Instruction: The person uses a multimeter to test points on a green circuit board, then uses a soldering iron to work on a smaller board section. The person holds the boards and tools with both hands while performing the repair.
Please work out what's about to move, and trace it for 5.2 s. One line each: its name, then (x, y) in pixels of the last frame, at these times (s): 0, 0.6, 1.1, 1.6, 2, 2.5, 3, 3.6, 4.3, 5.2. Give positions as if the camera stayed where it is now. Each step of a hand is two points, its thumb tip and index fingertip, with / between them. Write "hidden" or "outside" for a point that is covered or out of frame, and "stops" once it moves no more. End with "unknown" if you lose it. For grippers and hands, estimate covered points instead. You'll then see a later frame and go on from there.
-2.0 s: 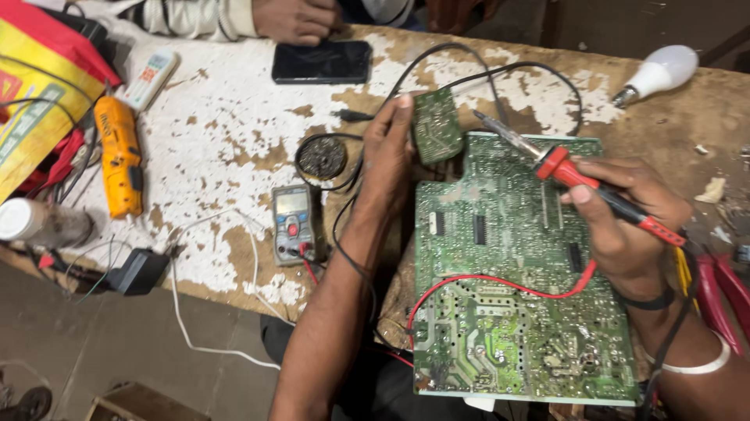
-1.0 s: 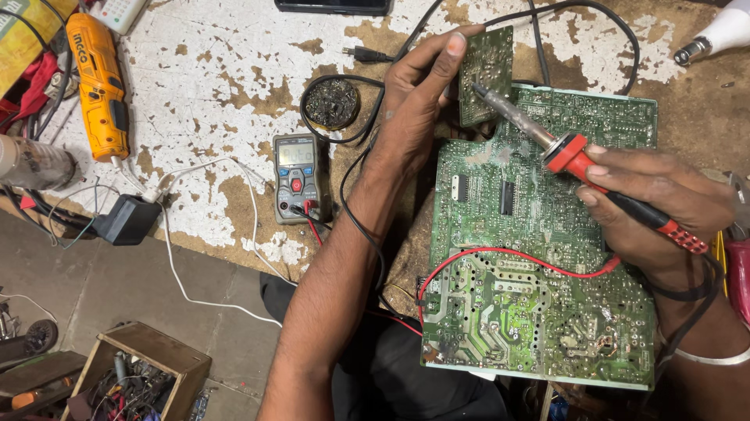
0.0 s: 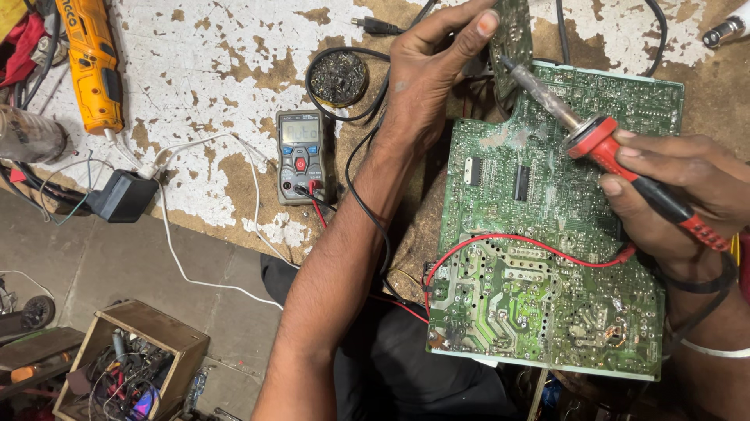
red and black soldering iron: (609, 152) (621, 149) (601, 157) (608, 155) (612, 157) (616, 154) (618, 156) (624, 153) (624, 147) (642, 126)
small green circuit board: (512, 49) (508, 48) (511, 64) (517, 57) (518, 54) (513, 58) (504, 58) (499, 54) (510, 50) (512, 31)
left hand: (485, 31)/(490, 9) (474, 16)/(496, 5) (484, 21)/(513, 14) (490, 27)/(506, 19) (494, 34)/(501, 15) (483, 22)/(503, 23) (465, 21)/(501, 12) (457, 19)/(486, 10) (471, 22)/(489, 8) (473, 5)/outside
right hand: (604, 179)/(628, 161) (614, 173)/(633, 154) (598, 182)/(614, 168) (604, 179)/(623, 163) (608, 183)/(626, 165) (608, 179)/(627, 166) (616, 181)/(631, 167) (616, 178)/(633, 164) (615, 174)/(632, 158) (632, 153)/(646, 130)

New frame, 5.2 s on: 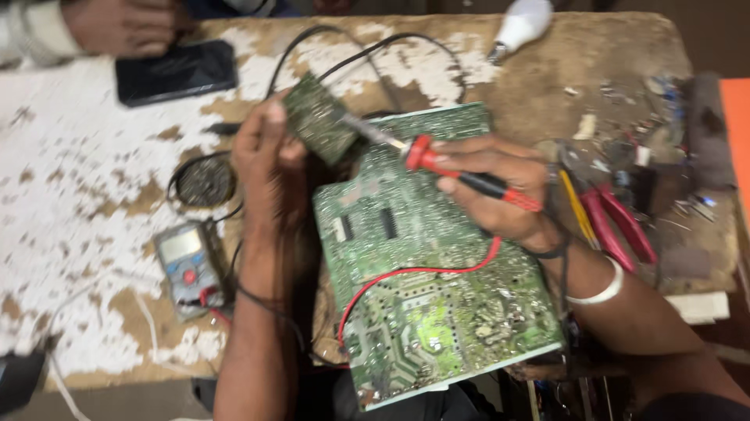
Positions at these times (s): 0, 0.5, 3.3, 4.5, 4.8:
red and black soldering iron: (436, 161) (445, 158) (436, 164) (447, 178) (444, 180)
small green circuit board: (320, 119) (328, 127) (295, 146) (330, 137) (331, 139)
left hand: (275, 113)/(290, 98) (283, 117)/(299, 104) (252, 138)/(259, 121) (289, 119)/(313, 115) (291, 119)/(317, 115)
right hand: (441, 182)/(439, 164) (450, 183)/(448, 163) (449, 195)/(445, 181) (452, 193)/(455, 181) (448, 197)/(451, 185)

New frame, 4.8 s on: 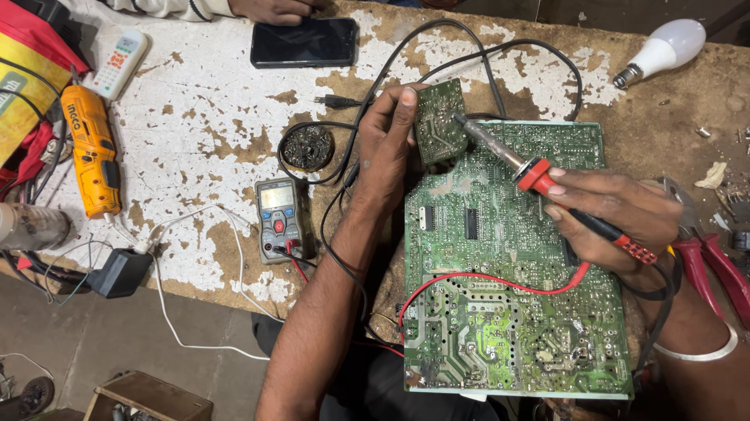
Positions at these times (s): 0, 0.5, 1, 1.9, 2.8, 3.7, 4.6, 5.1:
red and black soldering iron: (547, 185) (547, 185) (556, 180) (558, 183) (561, 177) (565, 176) (534, 170) (620, 179)
small green circuit board: (439, 120) (439, 122) (439, 124) (438, 128) (437, 120) (444, 125) (458, 126) (465, 127)
left hand: (409, 93)/(430, 95) (406, 96)/(428, 97) (406, 96)/(427, 95) (406, 97)/(423, 99) (412, 99)/(421, 84) (423, 105)/(430, 87) (472, 121)/(464, 93) (457, 113)/(458, 79)
right hand: (546, 203)/(554, 191) (549, 201)/(557, 191) (560, 202)/(566, 188) (562, 208)/(566, 193) (561, 205)/(569, 184) (567, 202)/(577, 181) (531, 199)/(539, 182) (610, 209)/(617, 187)

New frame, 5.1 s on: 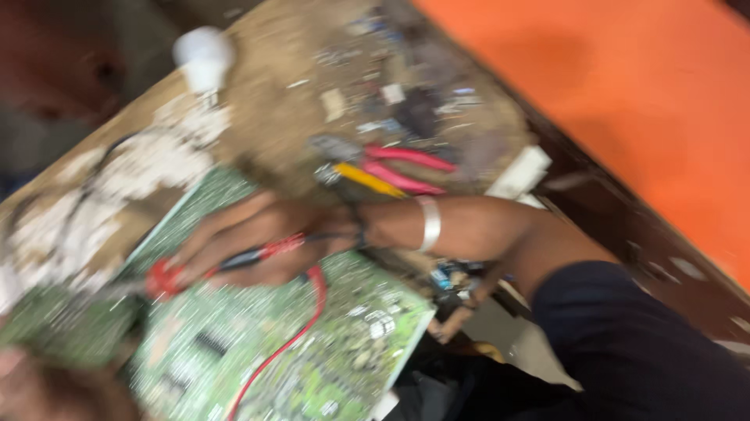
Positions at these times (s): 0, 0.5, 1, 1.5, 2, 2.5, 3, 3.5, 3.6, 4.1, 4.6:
red and black soldering iron: (178, 276) (157, 320) (166, 313) (166, 308) (165, 310) (158, 313) (156, 322) (150, 320) (143, 324) (131, 326) (134, 327)
small green circuit board: (73, 327) (46, 372) (33, 375) (26, 376) (27, 375) (20, 383) (25, 384) (60, 360) (33, 371) (2, 383) (22, 378)
left hand: (21, 351)/(7, 305) outside outside outside outside outside outside outside outside outside outside
right hand: (212, 291)/(178, 290) (174, 326)/(158, 315) (187, 320)/(174, 307) (190, 316)/(177, 308) (190, 316)/(173, 308) (184, 319)/(165, 313) (185, 326)/(164, 322) (187, 326)/(158, 328) (187, 326)/(153, 329) (182, 332)/(148, 334) (185, 331)/(148, 335)

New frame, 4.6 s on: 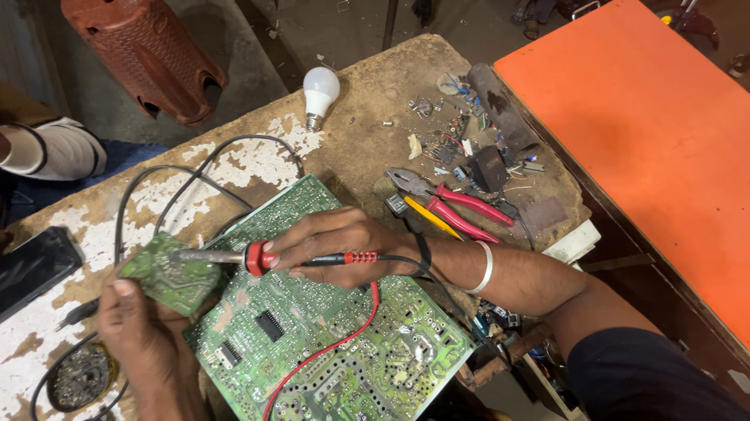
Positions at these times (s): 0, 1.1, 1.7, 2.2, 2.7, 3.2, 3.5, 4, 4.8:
red and black soldering iron: (271, 258) (265, 258) (282, 245) (299, 250) (318, 244) (282, 266) stops
small green circuit board: (171, 275) (166, 275) (189, 258) (172, 275) (175, 279) (173, 277) (175, 278) (178, 273) (183, 267)
left hand: (122, 280)/(145, 267) (119, 285)/(142, 276) (138, 273)/(140, 253) (115, 280)/(146, 257) (119, 282)/(151, 259) (122, 280)/(156, 259) (120, 282)/(154, 262) (124, 278)/(159, 260) (141, 277)/(159, 261)
right hand: (300, 276)/(282, 267) (292, 277)/(276, 267) (301, 268)/(297, 260) (320, 262)/(313, 253) (337, 259)/(324, 251) (294, 277)/(287, 271) (294, 278)/(287, 271) (293, 276)/(284, 272) (293, 272)/(286, 264)

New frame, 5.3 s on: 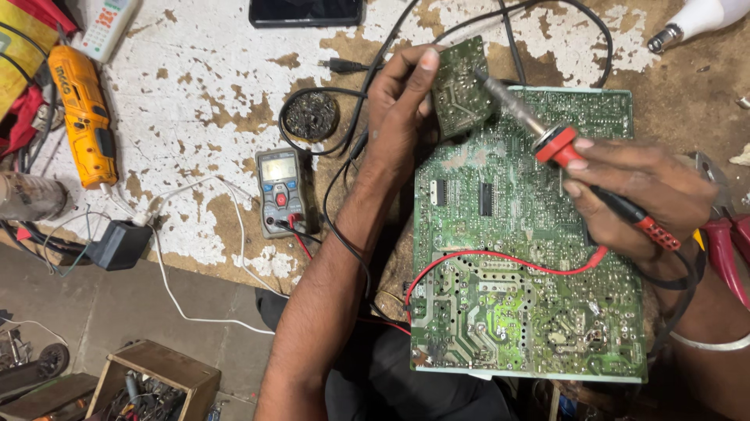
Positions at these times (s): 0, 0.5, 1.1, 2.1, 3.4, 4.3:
red and black soldering iron: (568, 156) (580, 154) outside outside outside (567, 207)
small green circuit board: (461, 88) (451, 92) (436, 87) (418, 86) (418, 90) (460, 113)
left hand: (432, 61)/(445, 59) (422, 64)/(444, 54) (401, 53)/(425, 41) (384, 60)/(416, 48) (382, 61)/(412, 48) (432, 77)/(459, 81)
right hand: (565, 175)/(577, 162) (579, 173)/(594, 163) outside outside outside (561, 219)/(567, 213)

